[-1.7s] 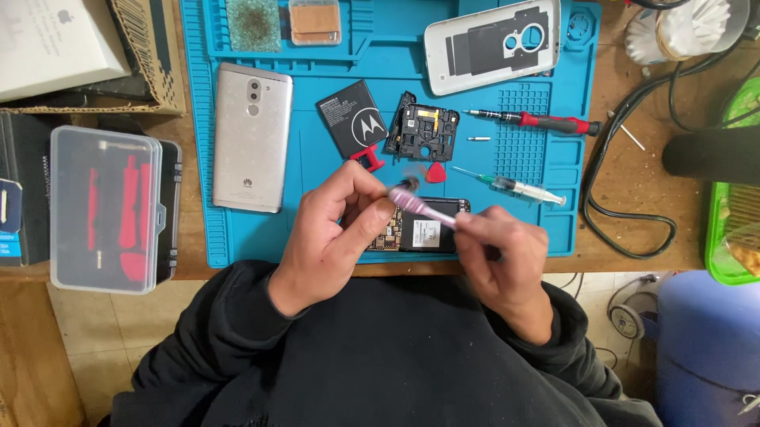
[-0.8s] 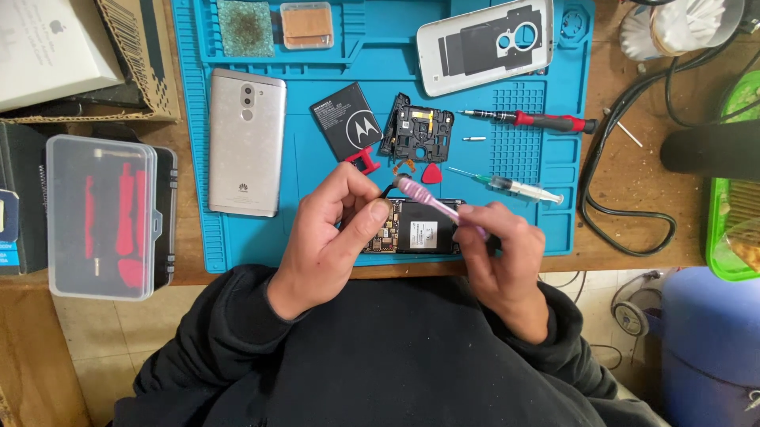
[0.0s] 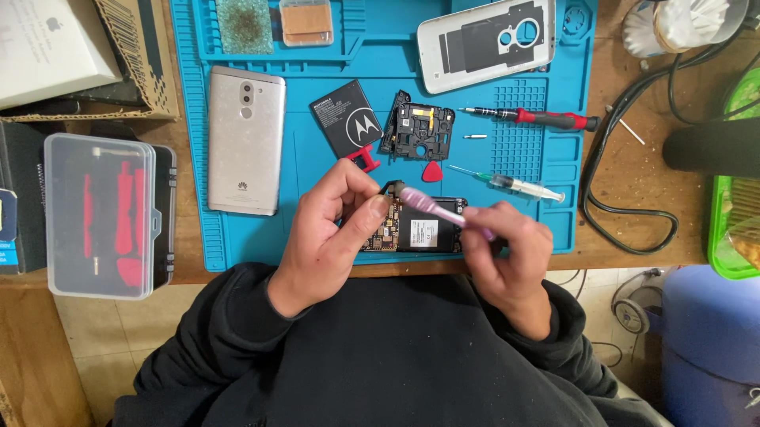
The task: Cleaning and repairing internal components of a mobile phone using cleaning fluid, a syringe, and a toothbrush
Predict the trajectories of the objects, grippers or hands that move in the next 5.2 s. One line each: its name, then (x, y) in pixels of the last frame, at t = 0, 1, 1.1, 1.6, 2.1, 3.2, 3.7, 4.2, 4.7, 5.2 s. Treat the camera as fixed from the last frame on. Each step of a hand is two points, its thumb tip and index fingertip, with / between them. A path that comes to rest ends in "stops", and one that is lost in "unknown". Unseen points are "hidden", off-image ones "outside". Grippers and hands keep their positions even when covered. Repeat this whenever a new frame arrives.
purple and white toothbrush: (461, 222) (456, 169) (456, 170) (464, 202) (472, 204) (454, 186) (451, 212) stops
small black flex cable component: (393, 189) (409, 201) (409, 202) (399, 190) (401, 187) (408, 203) (391, 191) (387, 190) (389, 178) (387, 182)
left hand: (385, 202)/(374, 212) (396, 217)/(388, 223) (396, 217)/(385, 221) (382, 206)/(371, 217) (383, 200)/(370, 215) (399, 219)/(383, 228) (385, 204)/(368, 216) stops
right hand: (470, 228)/(472, 213) (423, 201)/(431, 206) (423, 204)/(433, 208) (477, 209)/(465, 202) (477, 216)/(476, 200) (424, 203)/(434, 213) (465, 227)/(464, 206) (458, 226)/(460, 211) stops

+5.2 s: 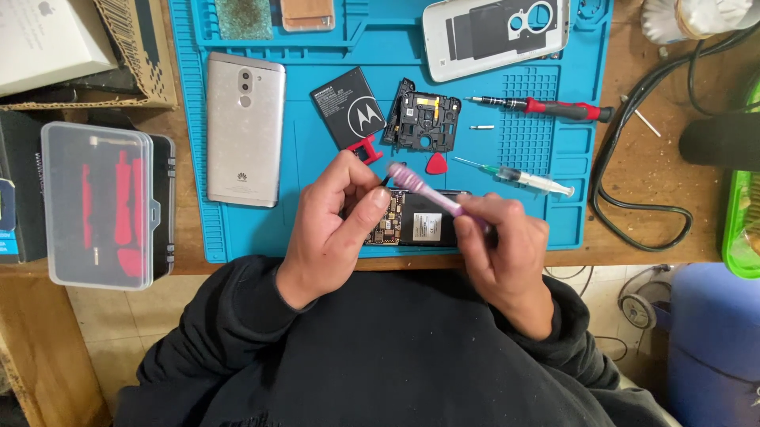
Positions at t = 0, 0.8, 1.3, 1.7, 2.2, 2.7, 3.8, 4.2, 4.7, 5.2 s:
purple and white toothbrush: (456, 209) (457, 207) (453, 210) (537, 166) (541, 153) (545, 158) stops
syringe with green needle hub: (532, 180) (532, 180) (532, 180) (532, 180) (533, 174) (497, 221) (469, 219) (473, 221) stops
right hand: (463, 220)/(469, 207) (465, 221)/(466, 206) (459, 220)/(462, 207) (541, 172)/(551, 175) (514, 176)/(530, 160) (492, 233)/(513, 216) (481, 226)/(498, 221) (485, 228)/(504, 224) stops

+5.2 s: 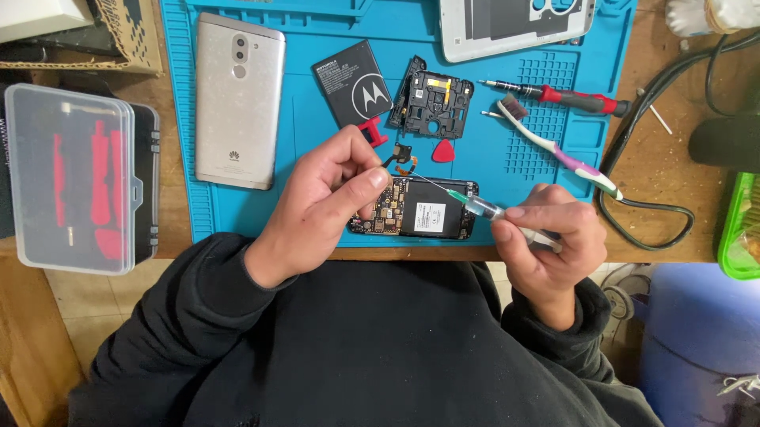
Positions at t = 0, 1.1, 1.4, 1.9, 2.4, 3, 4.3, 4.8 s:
syringe with green needle hub: (507, 218) (509, 212) (508, 213) (509, 214) (593, 192) (548, 211) (414, 154) (414, 154)
small black flex cable component: (401, 154) (401, 155) (403, 158) (402, 157) (455, 178) (484, 159) stops
left hand: (384, 174)/(371, 186) (383, 175)/(370, 187) (384, 177)/(371, 189) (383, 177)/(370, 189) (430, 187)/(413, 193) (468, 166)/(449, 153) (388, 190)/(382, 185) (412, 173)/(411, 176)
right hand: (499, 220)/(518, 216) (506, 216)/(525, 212) (502, 214)/(521, 210) (503, 217)/(522, 213) (600, 195)/(621, 213) (548, 203)/(572, 219) (464, 166)/(476, 154) (559, 172)/(578, 150)

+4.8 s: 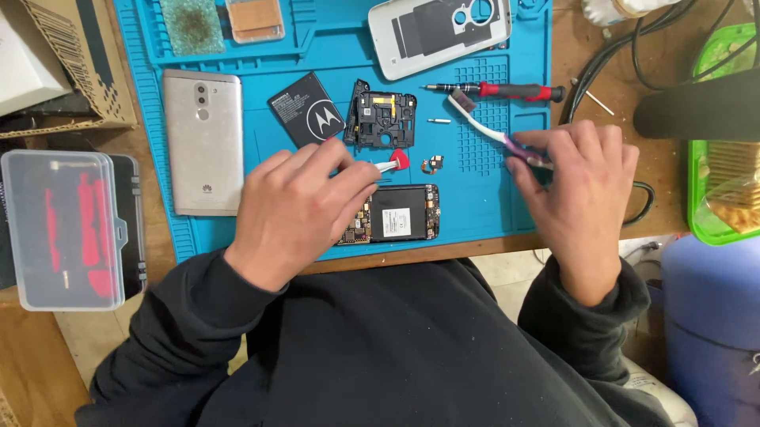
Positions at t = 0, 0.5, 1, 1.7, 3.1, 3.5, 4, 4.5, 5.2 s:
purple and white toothbrush: (508, 142) (518, 197) (487, 192) (478, 199) (478, 194) (478, 196) (479, 196) (488, 195) (496, 200)
left hand: (368, 179)/(366, 181) (374, 138)/(400, 152) (411, 132)/(432, 139) (403, 121)/(404, 155) (422, 145)/(428, 145) (415, 133)/(419, 146) (408, 129)/(417, 147) stops
right hand: (511, 162)/(523, 139) (538, 203)/(526, 193) (501, 198)/(496, 190) (494, 206)/(488, 198) (494, 196)/(486, 191) (498, 197)/(487, 194) (497, 195)/(490, 195) (500, 196)/(503, 197) (509, 197)/(508, 199)

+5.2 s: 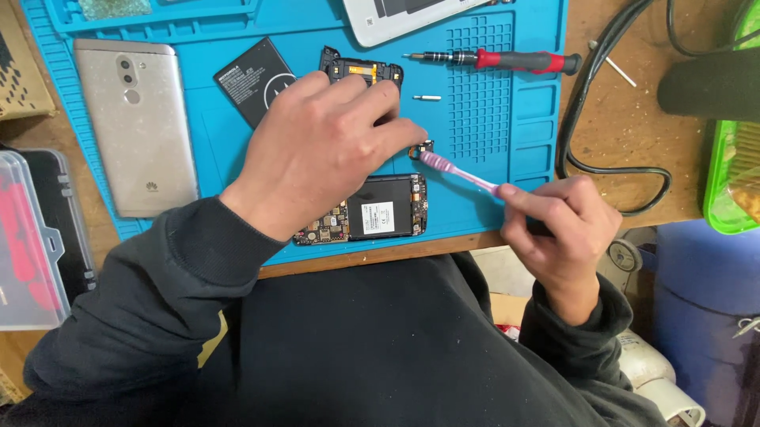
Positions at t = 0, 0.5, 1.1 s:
purple and white toothbrush: (494, 190) (483, 186) (473, 198)
right hand: (509, 186)/(509, 191) (494, 186)/(495, 188) (483, 201)/(486, 201)

